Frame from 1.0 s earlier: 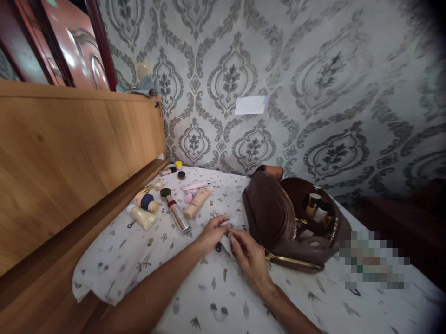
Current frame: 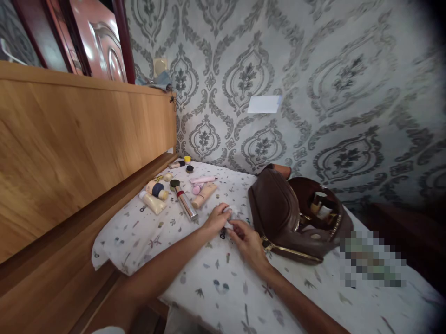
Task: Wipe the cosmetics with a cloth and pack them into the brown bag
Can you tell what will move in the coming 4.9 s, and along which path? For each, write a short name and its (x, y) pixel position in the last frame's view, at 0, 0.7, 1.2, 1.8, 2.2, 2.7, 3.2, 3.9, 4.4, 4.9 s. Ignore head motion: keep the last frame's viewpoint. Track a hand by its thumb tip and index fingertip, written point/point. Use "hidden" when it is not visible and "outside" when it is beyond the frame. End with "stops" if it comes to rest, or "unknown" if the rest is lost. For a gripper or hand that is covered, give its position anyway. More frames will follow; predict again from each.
white wiping cloth: (229, 224) (215, 212) (212, 210) (205, 207) (208, 204) (213, 215) (214, 218) (222, 209) (227, 204) (221, 207)
pink tube with silver cap: (203, 180) (203, 180) (203, 180) (201, 178) (206, 180) (220, 201) (219, 210) (219, 212) (233, 207) (237, 207)
left hand: (233, 209)/(231, 212) (215, 199)/(213, 203) (211, 195)/(212, 201) (205, 190)/(208, 196) (206, 190)/(209, 190) (217, 204)/(213, 197) (222, 199)/(223, 202) (217, 197)/(223, 197) (239, 213)/(232, 204) (241, 211)/(238, 203)
right hand: (227, 228)/(227, 222) (223, 210)/(220, 206) (203, 191)/(199, 189) (210, 181)/(207, 177) (208, 182)/(211, 181) (227, 207)/(224, 213) (221, 222)/(217, 218) (217, 228)/(219, 216) (227, 225)/(234, 214) (232, 221)/(235, 213)

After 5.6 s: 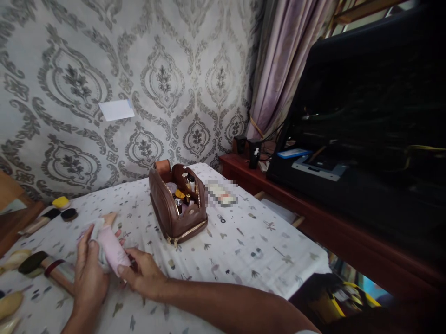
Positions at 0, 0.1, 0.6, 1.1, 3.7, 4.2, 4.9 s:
white wiping cloth: (103, 261) (103, 261) (96, 233) (94, 259) hidden (125, 234) (135, 237)
pink tube with silver cap: (114, 250) (115, 252) (111, 259) (108, 263) (105, 278) hidden hidden
small jar with dark green lid: (33, 263) (33, 263) (33, 263) (33, 263) (95, 240) (135, 244) (139, 250)
left hand: (97, 237)/(93, 228) (95, 237)/(93, 228) (93, 236)/(107, 235) (89, 235)/(98, 238) unknown
right hand: (114, 271)/(114, 260) (112, 267)/(112, 262) (104, 292)/(116, 256) (104, 283)/(110, 259) (80, 255)/(90, 234) (128, 253)/(130, 238) (128, 253)/(129, 241)

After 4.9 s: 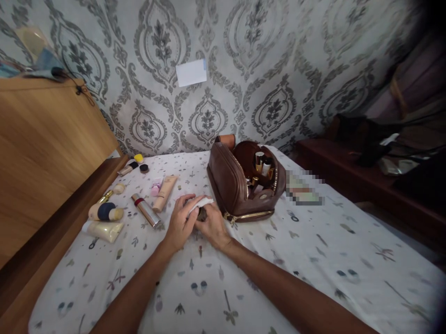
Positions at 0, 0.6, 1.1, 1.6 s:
white wiping cloth: (201, 203) (187, 227) (185, 230) (185, 234)
small jar with dark green lid: (201, 214) (195, 206) (190, 213) (192, 206)
left hand: (196, 207)/(203, 196) (186, 194)/(193, 199) (181, 192)/(191, 199) (181, 195)/(192, 203)
right hand: (192, 214)/(192, 204) (188, 215)/(192, 196) (184, 222)/(188, 203) (189, 215)/(196, 198)

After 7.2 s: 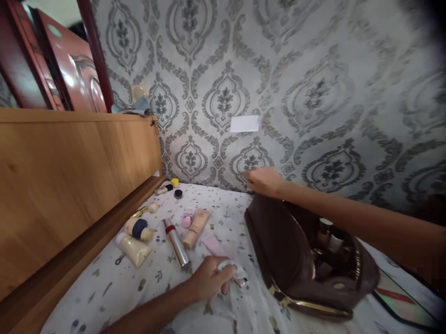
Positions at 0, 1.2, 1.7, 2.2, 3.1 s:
white wiping cloth: (226, 270) hidden (208, 288) (213, 236) hidden
foundation bottle with black cap: (164, 189) (154, 188) (150, 207) (223, 287) outside
right hand: (249, 182)/(247, 183) (161, 193)/(161, 190) (172, 202)/(171, 210) (226, 258)/(217, 266) (237, 292)/(230, 277)

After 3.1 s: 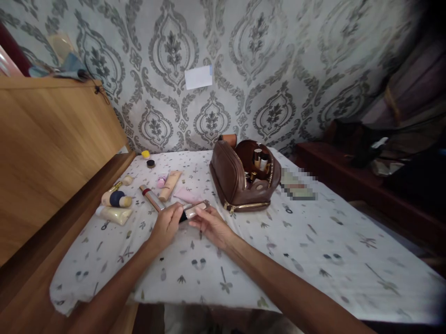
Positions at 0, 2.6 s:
left hand: (182, 206)/(184, 219) (186, 207)/(182, 191)

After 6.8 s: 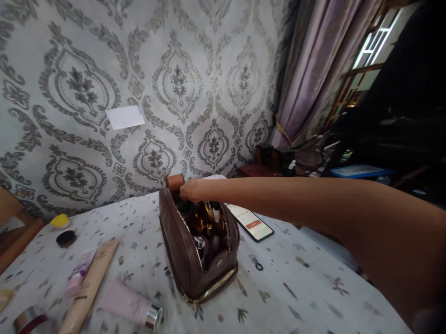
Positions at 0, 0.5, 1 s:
right hand: (177, 204)/(176, 199) (182, 205)/(182, 199) (167, 204)/(166, 208)

